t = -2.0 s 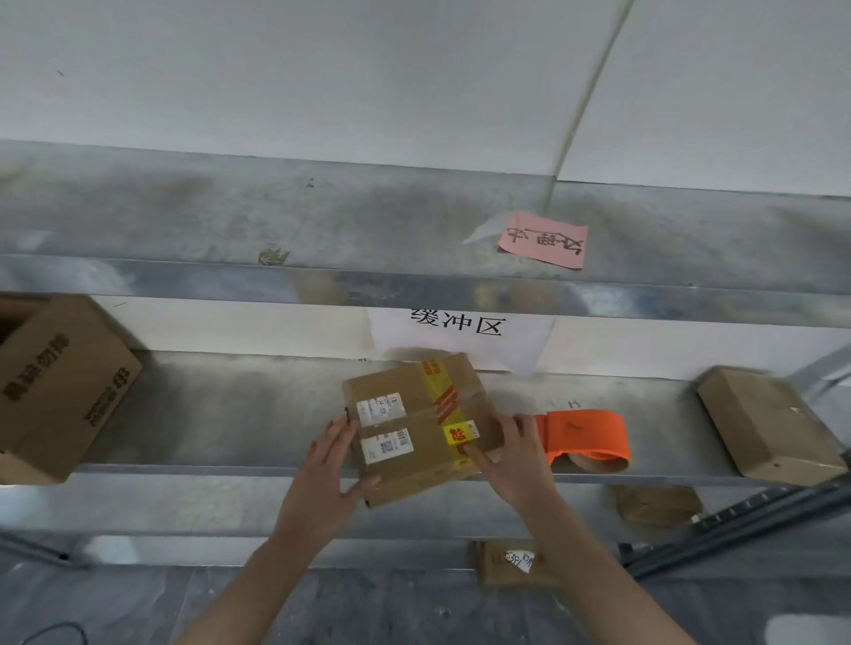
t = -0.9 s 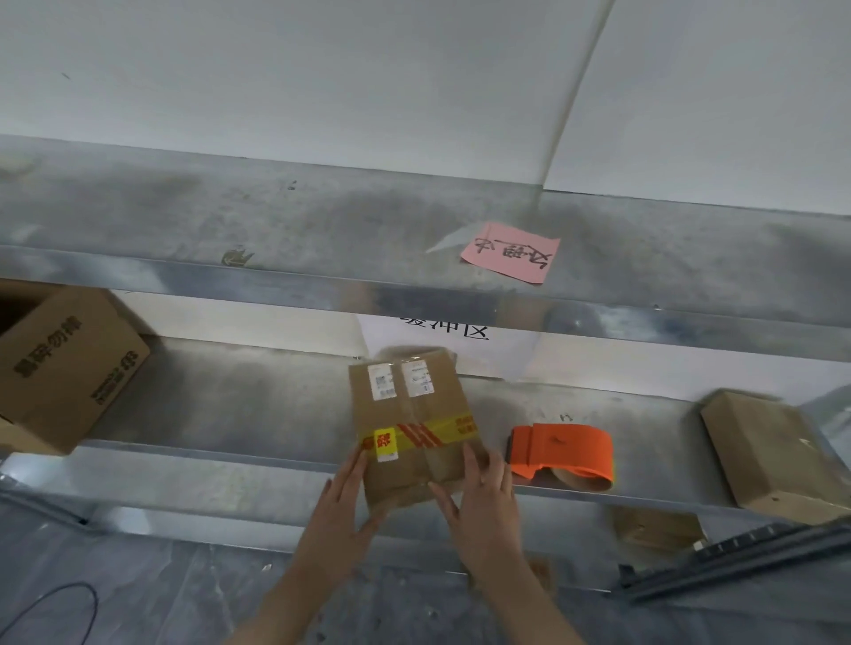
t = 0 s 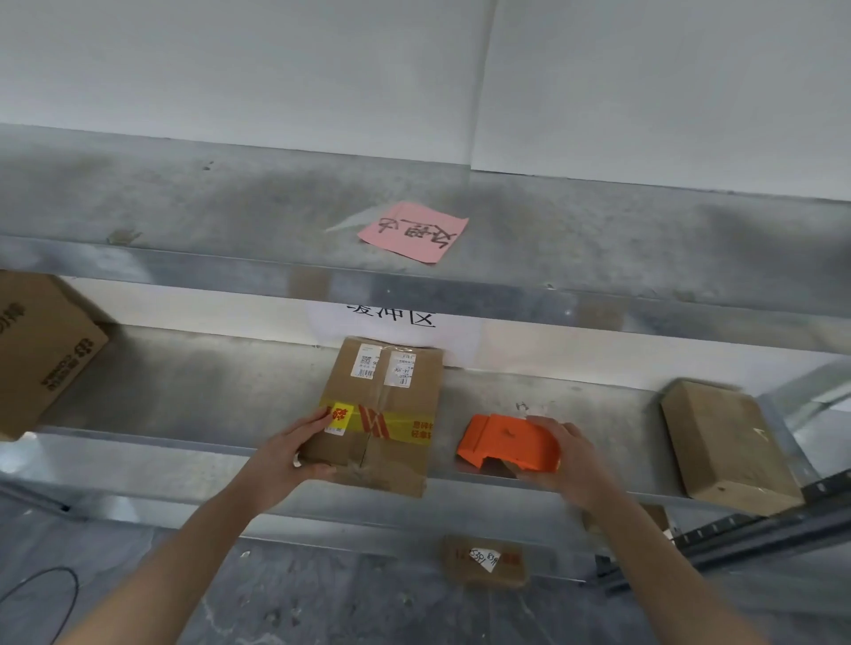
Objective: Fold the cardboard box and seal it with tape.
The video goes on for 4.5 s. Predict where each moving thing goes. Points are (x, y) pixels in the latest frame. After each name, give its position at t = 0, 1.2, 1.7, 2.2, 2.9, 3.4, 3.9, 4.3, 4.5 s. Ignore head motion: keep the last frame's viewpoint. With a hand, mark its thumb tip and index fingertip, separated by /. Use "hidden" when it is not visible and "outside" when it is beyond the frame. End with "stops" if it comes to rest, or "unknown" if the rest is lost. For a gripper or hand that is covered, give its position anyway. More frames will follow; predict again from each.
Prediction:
cardboard box with yellow tape and white labels: (379, 416) (365, 437) (308, 411) (308, 411) (308, 411) (308, 411) (345, 401) (365, 396) (372, 400)
orange tape dispenser: (509, 444) (459, 459) (324, 453) (335, 454) (472, 465) (483, 471) (480, 469) (504, 487) (548, 476)
left hand: (331, 469)/(335, 415) (339, 442)/(349, 420) (302, 476)/(331, 470) (353, 478)/(359, 487) (287, 451)/(286, 462) (306, 450)/(305, 468) (347, 471)/(355, 424) stops
right hand: (513, 476)/(526, 420) (467, 502)/(489, 419) (352, 502)/(375, 412) (358, 501)/(383, 413) (502, 515)/(498, 436) (501, 519)/(505, 441) (499, 515)/(502, 443) (536, 538)/(527, 462) (586, 526)/(566, 450)

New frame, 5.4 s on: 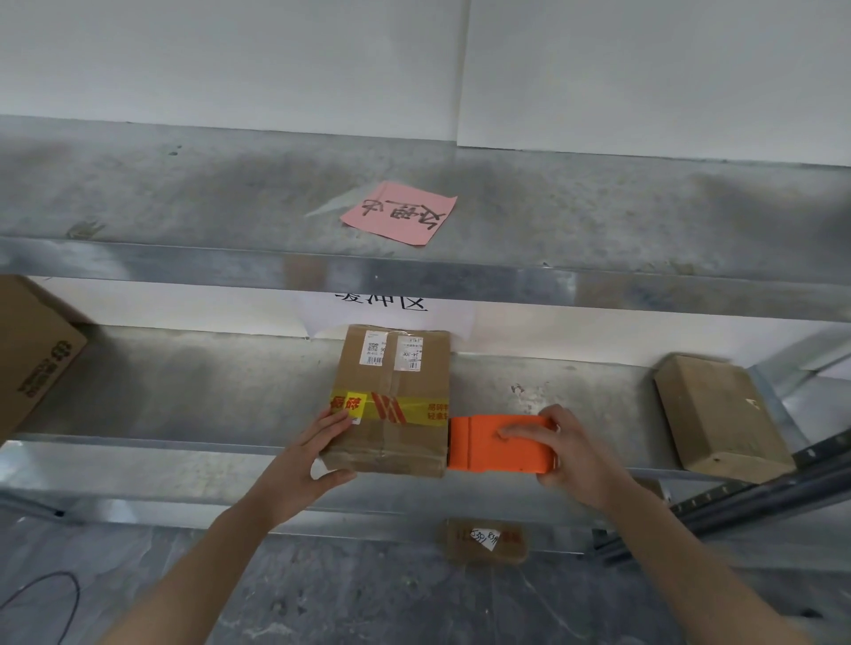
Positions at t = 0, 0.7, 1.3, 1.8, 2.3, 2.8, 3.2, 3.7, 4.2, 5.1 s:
cardboard box with yellow tape and white labels: (391, 400) (397, 401) (394, 401) (371, 399) (353, 390) (346, 388) (352, 390) (359, 391) (354, 382) (356, 384)
orange tape dispenser: (503, 444) (506, 433) (500, 426) (513, 427) stops
left hand: (356, 471)/(356, 417) (363, 455)/(358, 416) (367, 450)/(357, 416) (359, 472)/(325, 418) (374, 452)/(372, 408) (343, 445)/(318, 387) (321, 445)/(313, 410) (311, 457)/(321, 414) (324, 438)/(329, 408) (351, 458)/(337, 387)
right hand: (537, 472)/(502, 424) (536, 465)/(509, 418) (496, 452)/(497, 408) (438, 493)/(443, 429) (398, 451)/(415, 404) (426, 454)/(436, 413) (427, 465)/(434, 428) (441, 466)/(436, 440) (435, 450)/(428, 422) (401, 470)/(438, 406)

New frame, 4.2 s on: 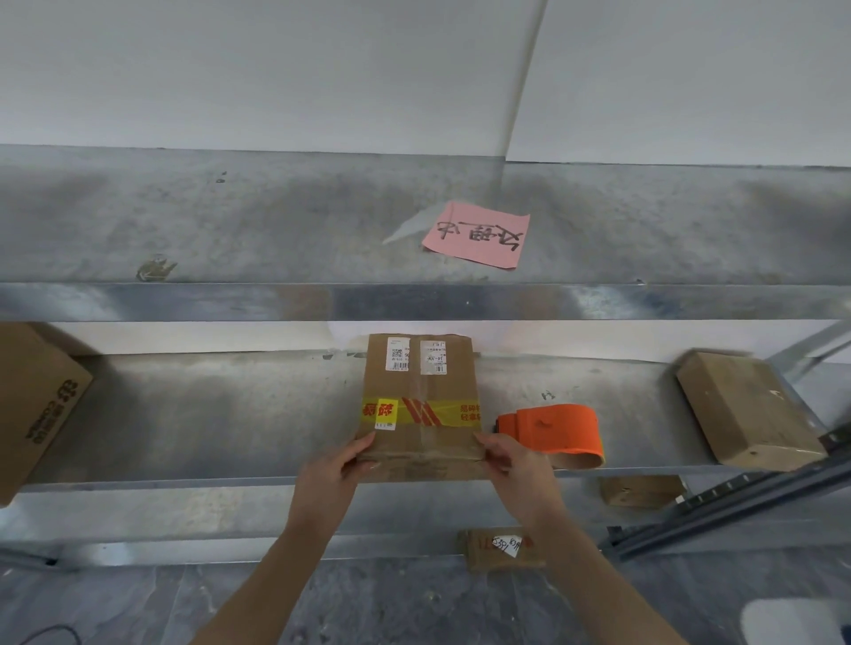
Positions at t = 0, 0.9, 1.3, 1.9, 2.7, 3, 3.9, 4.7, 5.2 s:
cardboard box with yellow tape and white labels: (422, 407) (423, 413) (416, 446) (502, 416) (635, 416) (639, 418) (648, 415) (677, 399) (677, 399)
left hand: (372, 463)/(376, 432) (405, 482)/(379, 409) (393, 542)/(361, 451) (501, 548)/(478, 429) (726, 505)/(675, 411) (729, 498)/(676, 411) (746, 485)/(681, 405) (575, 521)/(520, 427) (70, 601)/(31, 507)
right hand: (485, 466)/(475, 438) (454, 490)/(481, 420) (459, 550)/(495, 444) (641, 577)/(674, 461) outside (778, 480)/(786, 411) (777, 460)/(785, 409) (658, 526)/(677, 447) (205, 571)/(267, 464)

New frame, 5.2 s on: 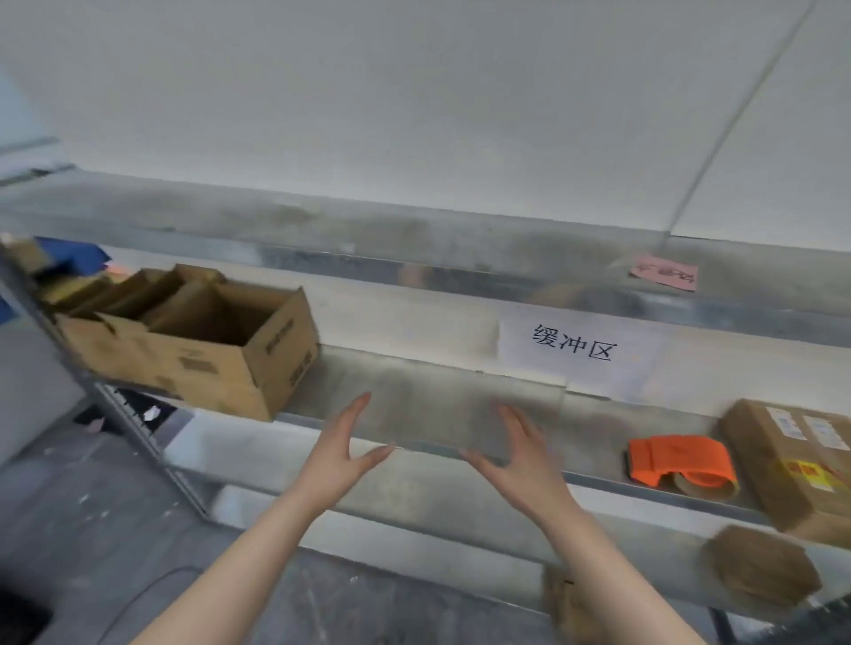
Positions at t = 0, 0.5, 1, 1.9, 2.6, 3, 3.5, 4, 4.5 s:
brown cardboard box with black print: (233, 346) (233, 346) (262, 368) (279, 378) (325, 378) (425, 397) (538, 413) (531, 411) (529, 412)
left hand: (392, 442)/(369, 389) (207, 404)/(180, 367) (182, 393)/(164, 365) (205, 404)/(204, 388) (253, 407)/(254, 385) (383, 438)/(379, 410) (510, 460)/(485, 423) (498, 452)/(471, 414) (456, 382)/(475, 330)
right hand: (465, 445)/(495, 397) (270, 395)/(296, 351) (217, 390)/(260, 345) (237, 406)/(284, 368) (304, 423)/(360, 366) (448, 448)/(488, 394) (567, 449)/(588, 427) (553, 461)/(576, 435) (540, 487)/(602, 461)

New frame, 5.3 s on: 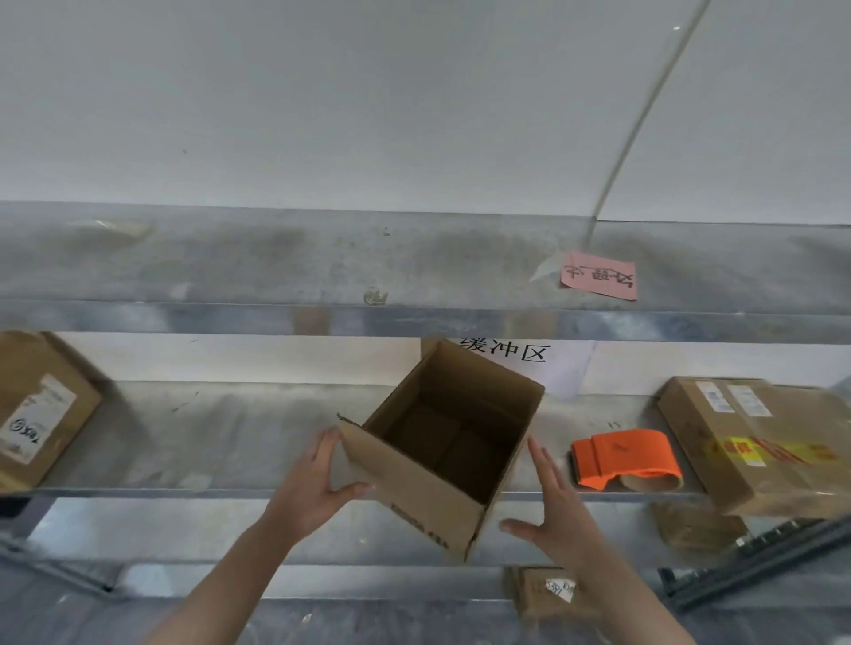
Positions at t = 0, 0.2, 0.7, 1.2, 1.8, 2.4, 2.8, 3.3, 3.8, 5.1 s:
brown cardboard box with black print: (441, 450) (441, 448) (445, 438) (443, 432) (435, 433) (434, 437) (432, 442) (431, 444) (433, 449) (457, 456)
left hand: (376, 479)/(346, 424) (377, 492)/(347, 424) (392, 510)/(368, 425) (397, 500)/(402, 447) (382, 479)/(380, 437) (381, 486)/(377, 435) (389, 453)/(365, 413) (399, 400)/(380, 349) (389, 443)/(393, 405) (426, 511)/(418, 419)
right hand: (487, 523)/(531, 432) (453, 553)/(512, 446) (483, 494)/(521, 408) (477, 466)/(504, 394) (468, 461)/(501, 388) (468, 496)/(468, 440) (460, 471)/(504, 411) (464, 469)/(501, 428) (464, 463)/(501, 431) (626, 481)/(626, 414)

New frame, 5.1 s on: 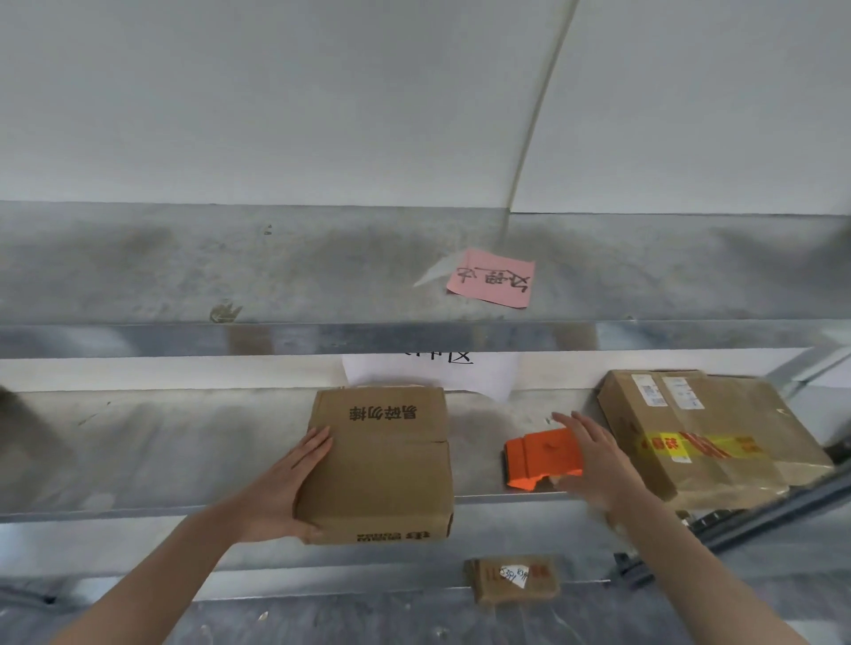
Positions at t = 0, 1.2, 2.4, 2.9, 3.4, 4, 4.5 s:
orange tape dispenser: (545, 457) (587, 499) (337, 419) (406, 419) (405, 417) (403, 422) (431, 420)
left hand: (333, 530)/(332, 429) (333, 534)/(333, 433) (289, 414)/(290, 441) (267, 419)/(268, 439) (286, 437)/(288, 455) (309, 460)/(299, 457) (332, 457)/(330, 406)
right hand: (551, 483)/(555, 414) (594, 529)/(603, 468) (368, 455)/(350, 383) (434, 448)/(404, 397) (431, 446)/(406, 397) (430, 450)/(400, 400) (461, 446)/(429, 396)

